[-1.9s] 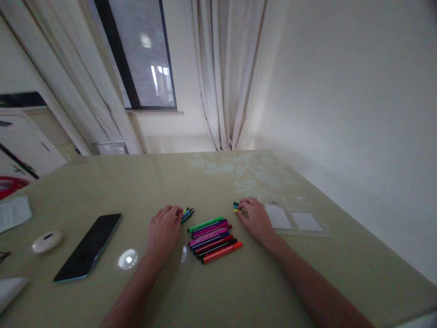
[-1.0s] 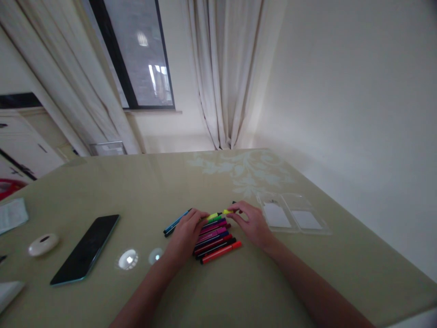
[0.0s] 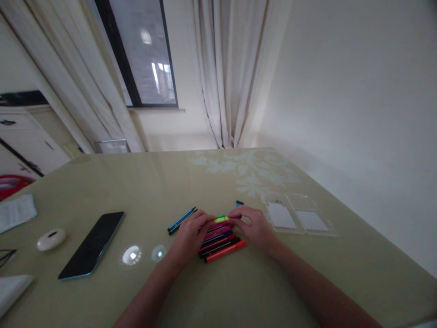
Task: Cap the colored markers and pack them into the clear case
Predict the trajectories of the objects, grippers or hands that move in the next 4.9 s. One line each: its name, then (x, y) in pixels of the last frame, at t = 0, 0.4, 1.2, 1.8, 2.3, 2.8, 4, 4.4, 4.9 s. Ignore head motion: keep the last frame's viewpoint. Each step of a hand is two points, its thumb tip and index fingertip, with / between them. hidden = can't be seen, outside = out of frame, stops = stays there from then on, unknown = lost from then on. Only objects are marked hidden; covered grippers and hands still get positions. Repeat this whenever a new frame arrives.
yellow marker: (218, 220) (218, 230) stops
light blue marker: (182, 220) (188, 214) (214, 215) (218, 219) (220, 222) (217, 220) (214, 223) stops
dark green marker: (179, 227) (179, 227) (179, 227) (179, 227) (179, 227) (179, 227) (208, 215) (212, 220) (216, 223)
light blue marker cap: hidden (240, 205) (230, 211) (227, 216) hidden hidden hidden hidden hidden
dark green marker cap: (240, 202) (240, 202) (240, 202) (240, 202) (240, 202) (240, 202) (230, 209) (226, 215) hidden
left hand: (213, 221)/(217, 222) (194, 213)/(194, 216) (207, 217)/(210, 216) (211, 220)/(215, 220) (212, 222)/(218, 221) (212, 223)/(214, 221) (205, 216)/(208, 213) (209, 218)/(212, 217) (212, 220)/(216, 218)
right hand: (228, 217)/(228, 220) (242, 204)/(241, 205) (230, 212)/(230, 211) (229, 217)/(227, 218) (229, 221)/(229, 222) (234, 210)/(230, 210) (233, 210)/(230, 208) (230, 215)/(226, 214) (231, 214)/(229, 213)

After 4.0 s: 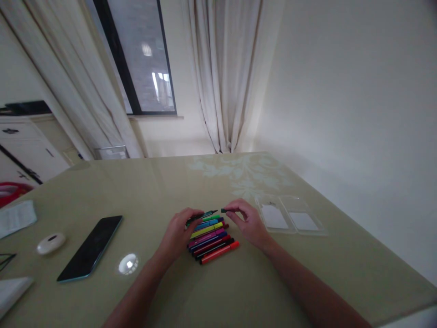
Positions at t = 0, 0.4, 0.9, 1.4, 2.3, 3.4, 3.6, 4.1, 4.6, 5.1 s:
clear plastic case: (290, 215) (290, 215) (290, 215) (290, 215) (290, 215) (290, 215) (291, 215) (277, 215) (256, 219) (246, 219)
yellow marker: (207, 230) (207, 230) (207, 230) (207, 230) (207, 230) (220, 235) (219, 235) (207, 221) (192, 217) (176, 223)
light blue marker: (206, 225) (206, 225) (206, 225) (206, 225) (206, 225) (186, 232) (186, 232) (177, 225) (163, 225) (174, 219)
dark green marker: (201, 216) (205, 219) (208, 222) (209, 222) (206, 216) hidden hidden hidden hidden (181, 208)
bright green marker: (212, 218) (212, 218) (212, 218) (212, 218) (212, 218) (203, 220) (204, 217) (200, 207) (195, 199) (192, 200)
orange marker: (220, 252) (220, 252) (220, 252) (220, 252) (220, 252) (225, 249) (226, 248) (216, 234) (203, 227) (208, 226)
black marker: (215, 249) (215, 249) (215, 249) (215, 249) (215, 249) (224, 244) (224, 243) (214, 229) (200, 223) hidden
red marker: (212, 245) (212, 245) (212, 245) (212, 245) (212, 245) hidden hidden (213, 226) (199, 221) hidden
dark blue marker: (209, 241) (209, 241) (209, 241) (209, 241) (209, 241) (221, 236) (221, 236) (211, 223) (197, 219) (193, 222)
brown marker: (226, 226) (226, 226) (226, 226) (226, 226) (226, 226) (225, 226) (226, 225) (215, 215) (201, 211) (195, 215)
left hand: (200, 219)/(204, 216) (204, 221)/(207, 219) (207, 222)/(212, 221) (206, 223)/(211, 222) (200, 218)/(202, 217) (231, 247)/(220, 216) (230, 246)/(218, 214) (220, 232)/(206, 207) (207, 225)/(192, 206) (208, 226)/(208, 224)
right hand: (227, 212)/(224, 210) (224, 217)/(221, 215) (225, 216)/(224, 215) (225, 218)/(222, 218) (232, 214)/(221, 207) (252, 199)/(248, 190) (272, 196)/(274, 190) (263, 202)/(266, 204) (245, 209)/(245, 207) (240, 213)/(238, 208)

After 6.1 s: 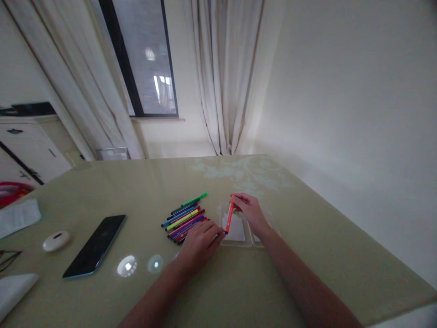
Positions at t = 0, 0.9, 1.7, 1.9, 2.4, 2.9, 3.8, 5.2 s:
orange marker: (229, 216) (226, 220) (220, 226) stops
black marker: hidden (206, 222) (206, 222) (207, 222) (206, 215) (220, 213) (226, 225) (222, 223)
red marker: hidden (190, 231) (190, 231) (190, 231) (190, 231) (190, 231) (190, 231) (210, 218)
left hand: (221, 234)/(222, 234) (226, 252)/(226, 225) (227, 253)/(227, 239) (210, 225)/(211, 224) (206, 219)/(204, 225) (215, 223)/(216, 218) (225, 252)/(225, 225) (208, 223)/(206, 225)
right hand: (231, 195)/(230, 195) (227, 204)/(227, 203) (225, 217)/(221, 219) (226, 215)/(220, 216) (222, 210)/(219, 208) (229, 200)/(230, 199) (226, 209)/(224, 206) (218, 214)/(217, 211)

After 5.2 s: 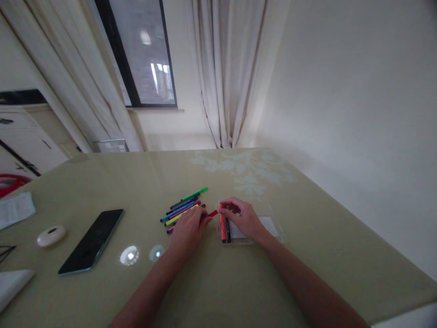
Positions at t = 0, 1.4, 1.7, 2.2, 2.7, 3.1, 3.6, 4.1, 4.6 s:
red marker: (212, 214) (229, 223) (229, 223) stops
dark blue marker: (188, 225) (188, 225) (188, 225) (200, 217) (213, 217) (224, 212) (237, 220) (231, 222) (230, 220)
pink marker: (171, 230) (171, 230) (171, 230) (171, 230) (171, 230) (171, 230) (171, 230) (171, 230) (197, 214)
left hand: (210, 218)/(208, 220) (228, 244)/(236, 231) (228, 245)/(236, 233) (201, 216)/(199, 216) (216, 219)/(214, 217) (221, 224)/(221, 218) (231, 250)/(234, 225) (227, 245)/(234, 229) (197, 213)/(196, 213)
right hand: (219, 210)/(219, 206) (230, 208)/(227, 210) (230, 210)/(228, 214) (228, 209)/(227, 215) (218, 211)/(216, 213) (231, 195)/(231, 200) (235, 197)/(232, 198) (230, 209)/(229, 210) (229, 208)/(229, 212)

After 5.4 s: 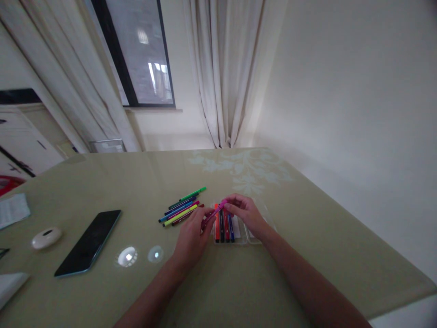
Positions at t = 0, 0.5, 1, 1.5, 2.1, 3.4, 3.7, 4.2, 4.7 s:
pink marker: (214, 212) (239, 214) (234, 220) (233, 223) stops
brown marker: (187, 216) (187, 216) (187, 216) (187, 216) (187, 216) (207, 207) (223, 210) (237, 221) (234, 222)
left hand: (214, 217)/(215, 213) (231, 247)/(234, 226) (225, 244)/(234, 226) (224, 242)/(235, 227) (223, 241)/(236, 228) (203, 212)/(203, 213) (218, 222)/(219, 216) (228, 245)/(228, 223) (226, 243)/(234, 230)
right hand: (224, 204)/(224, 204) (239, 191)/(235, 190) (232, 201)/(228, 200) (231, 206)/(229, 205) (231, 207)/(229, 206) (225, 203)/(223, 202) (227, 201)/(227, 202) (234, 201)/(232, 200) (230, 211)/(227, 209)

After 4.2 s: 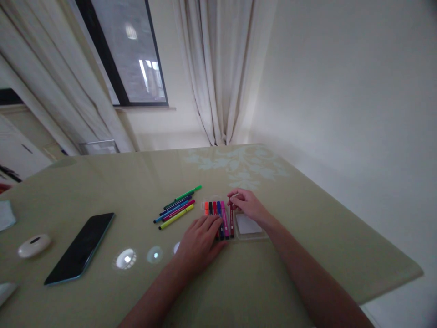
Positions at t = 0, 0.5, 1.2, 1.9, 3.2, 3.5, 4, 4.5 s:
clear plastic case: (235, 220) (234, 220) (234, 220) (233, 220) (222, 223) stops
yellow marker: (177, 217) (177, 217) (188, 210) (215, 215) (229, 213) (227, 214) (227, 220) (225, 220)
brown marker: (231, 218) (228, 219) (223, 212) stops
left hand: (225, 241)/(225, 220) (223, 240)/(231, 227) (187, 213)/(185, 212) (210, 215)/(214, 221) (223, 243)/(215, 216) (225, 246)/(230, 227) (225, 243)/(228, 222) (226, 243)/(231, 230)
right hand: (230, 198)/(228, 197) (226, 208)/(223, 206) (229, 197)/(227, 198) (216, 207)/(215, 205) (230, 194)/(227, 192) (226, 197)/(225, 195) (224, 200)/(221, 198) (223, 207)/(221, 209)

